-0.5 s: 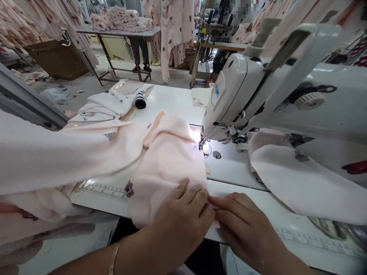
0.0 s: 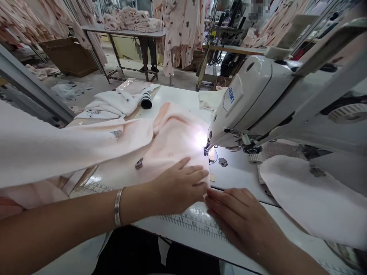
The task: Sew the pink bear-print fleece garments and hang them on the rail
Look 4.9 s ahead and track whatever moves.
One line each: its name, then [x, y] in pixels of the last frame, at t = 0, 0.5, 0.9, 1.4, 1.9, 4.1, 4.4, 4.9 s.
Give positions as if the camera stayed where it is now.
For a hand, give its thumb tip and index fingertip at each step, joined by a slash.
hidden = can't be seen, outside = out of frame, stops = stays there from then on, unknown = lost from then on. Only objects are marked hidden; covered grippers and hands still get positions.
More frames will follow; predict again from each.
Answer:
pink bear-print fleece garment: [149, 145] [147, 131] [139, 128] [114, 166] [99, 167] [102, 179] [104, 205] [131, 190]
left hand: [203, 199]/[207, 189] [204, 164]/[200, 165] [203, 168]/[199, 140] [186, 182]/[176, 179] [208, 264]/[208, 206] [187, 233]/[200, 238] [168, 136]/[180, 148] [182, 141]/[191, 147]
right hand: [216, 211]/[205, 202] [214, 171]/[206, 167] [210, 179]/[199, 170] [212, 245]/[214, 241] [193, 242]/[201, 253] outside/[273, 236] outside/[192, 217] [185, 221]/[191, 214]

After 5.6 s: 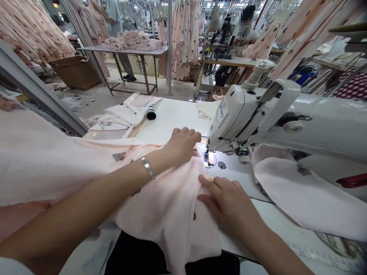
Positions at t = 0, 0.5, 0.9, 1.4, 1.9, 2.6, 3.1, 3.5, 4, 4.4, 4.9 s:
pink bear-print fleece garment: [149, 187] [140, 173] [143, 160] [150, 159] [153, 152] [146, 145] [146, 142] [149, 142] [149, 140] [153, 146] [152, 146]
left hand: [195, 148]/[199, 143] [202, 199]/[205, 179] [205, 179]/[207, 163] [199, 182]/[202, 184] [207, 167]/[203, 167] [203, 147]/[204, 139] [197, 134]/[199, 133] [200, 152]/[199, 145] [202, 145]/[203, 136] [194, 174]/[197, 175] [194, 177]/[195, 179]
right hand: [203, 193]/[199, 178] [211, 168]/[212, 171] [222, 159]/[223, 162] [212, 201]/[204, 197] [210, 183]/[205, 179] [212, 187]/[203, 179] [208, 181]/[202, 175] [214, 183]/[207, 188] [210, 180]/[205, 181] [202, 199]/[198, 179] [209, 186]/[205, 182]

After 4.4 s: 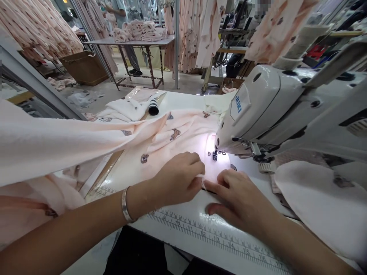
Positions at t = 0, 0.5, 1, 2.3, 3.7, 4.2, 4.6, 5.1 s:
pink bear-print fleece garment: [152, 145] [151, 146] [151, 145] [152, 134] [154, 133] [154, 133] [136, 155] [124, 152]
left hand: [198, 180]/[202, 181] [199, 183]/[199, 185] [199, 184]/[197, 188] [209, 163]/[211, 157] [215, 161]/[208, 164] [210, 150]/[207, 148] [192, 175]/[182, 176] [199, 157]/[202, 155]
right hand: [207, 209]/[203, 184] [215, 195]/[211, 189] [215, 195]/[211, 190] [220, 173]/[214, 171] [227, 165]/[224, 160] [228, 165]/[225, 160] [216, 193]/[207, 184] [211, 182]/[205, 174]

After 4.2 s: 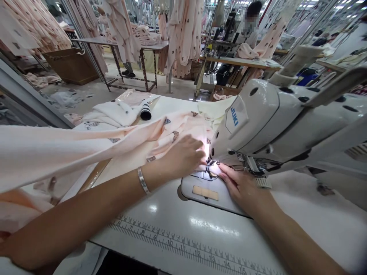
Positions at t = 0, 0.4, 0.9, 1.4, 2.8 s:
pink bear-print fleece garment: [146, 139] [125, 165] [112, 161] [76, 188] [100, 219]
left hand: [205, 158]/[201, 156] [187, 187]/[176, 188] [193, 166]/[196, 163] [172, 185]/[173, 160] [172, 154]/[169, 158]
right hand: [222, 173]/[219, 167] [211, 206]/[203, 195] [206, 193]/[200, 184] outside/[163, 243] outside/[175, 233]

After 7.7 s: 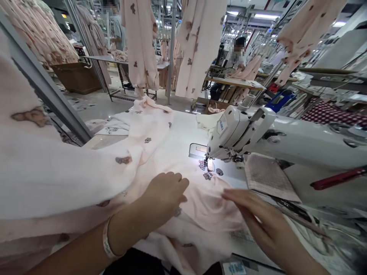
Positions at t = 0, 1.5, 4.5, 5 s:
pink bear-print fleece garment: [129, 172] [132, 178] [141, 173] [144, 169]
rounded pink fleece pocket piece: [208, 205] [204, 239] [194, 212] [194, 204]
left hand: [180, 195]/[183, 191] [185, 186]/[176, 193] [211, 193]/[209, 174] [212, 187]/[210, 168]
right hand: [241, 210]/[227, 198] [290, 224]/[301, 200] unknown

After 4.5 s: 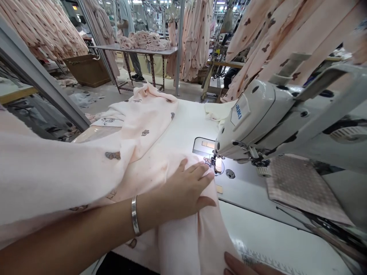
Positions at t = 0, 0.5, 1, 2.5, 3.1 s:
pink bear-print fleece garment: [129, 172] [133, 166] [140, 173] [151, 163] [150, 162]
rounded pink fleece pocket piece: [192, 225] [193, 214] [199, 200] [193, 172] [192, 167]
left hand: [216, 202]/[216, 177] [218, 194]/[217, 169] [231, 261]/[202, 241] [213, 216]/[219, 200] [208, 212]/[213, 200]

